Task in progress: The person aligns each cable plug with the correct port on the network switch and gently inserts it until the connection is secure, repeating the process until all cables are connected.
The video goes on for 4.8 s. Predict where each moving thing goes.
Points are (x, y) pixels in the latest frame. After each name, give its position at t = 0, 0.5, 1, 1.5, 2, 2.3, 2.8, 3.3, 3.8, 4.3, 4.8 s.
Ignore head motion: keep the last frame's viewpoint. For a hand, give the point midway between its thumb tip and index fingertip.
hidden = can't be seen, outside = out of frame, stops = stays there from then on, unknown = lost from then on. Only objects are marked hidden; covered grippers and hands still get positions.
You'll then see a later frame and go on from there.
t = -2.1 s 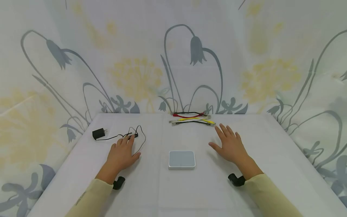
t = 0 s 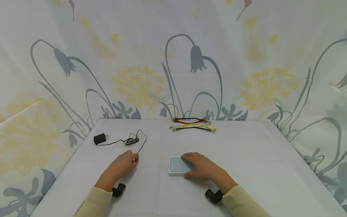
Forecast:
left hand: (138, 162) (147, 158) (155, 160) (160, 160) (163, 162) (164, 165) stops

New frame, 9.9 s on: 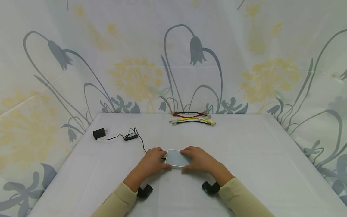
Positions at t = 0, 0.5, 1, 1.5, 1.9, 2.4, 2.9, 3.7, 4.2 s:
white and gray network switch: (178, 159) (175, 159) (170, 159) (164, 155) (160, 151) (154, 147) (151, 143) stops
left hand: (171, 161) (167, 157) (164, 153) (166, 152) (164, 150) (160, 146) (156, 142) stops
right hand: (182, 160) (180, 161) (178, 162) (169, 158) (164, 155) (158, 150) (155, 145) (158, 144) (164, 138)

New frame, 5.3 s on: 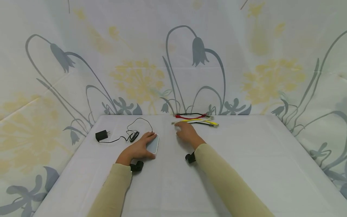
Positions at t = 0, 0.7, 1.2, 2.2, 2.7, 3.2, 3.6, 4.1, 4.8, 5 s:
black ethernet cable: (196, 123) (196, 123) (196, 123) (198, 130) (198, 135) (197, 141) (194, 143) (193, 146) (189, 149) (187, 149)
right hand: (178, 129) (179, 128) (179, 128) (179, 133) (178, 135) (176, 137) (175, 139) (174, 143) (170, 147) (169, 148)

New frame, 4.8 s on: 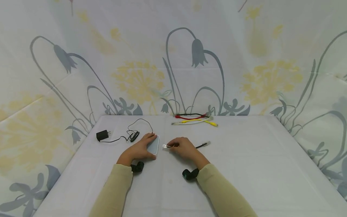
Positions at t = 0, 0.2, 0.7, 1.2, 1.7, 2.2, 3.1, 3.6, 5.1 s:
black ethernet cable: (188, 148) (187, 149) (185, 149) (184, 150) stops
right hand: (170, 146) (169, 147) (167, 149) (166, 151) (165, 151) stops

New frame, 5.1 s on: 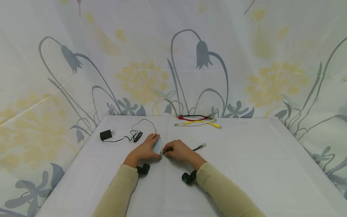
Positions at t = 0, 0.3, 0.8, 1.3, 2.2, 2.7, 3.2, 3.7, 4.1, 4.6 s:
white ethernet cable: (195, 124) (195, 124) (195, 124) (195, 124) (195, 124) (195, 125) (197, 125) (199, 126) (199, 127) (200, 129)
right hand: (166, 152) (166, 152) (166, 151) (170, 144) (177, 132) (178, 130) (180, 128) (183, 127) stops

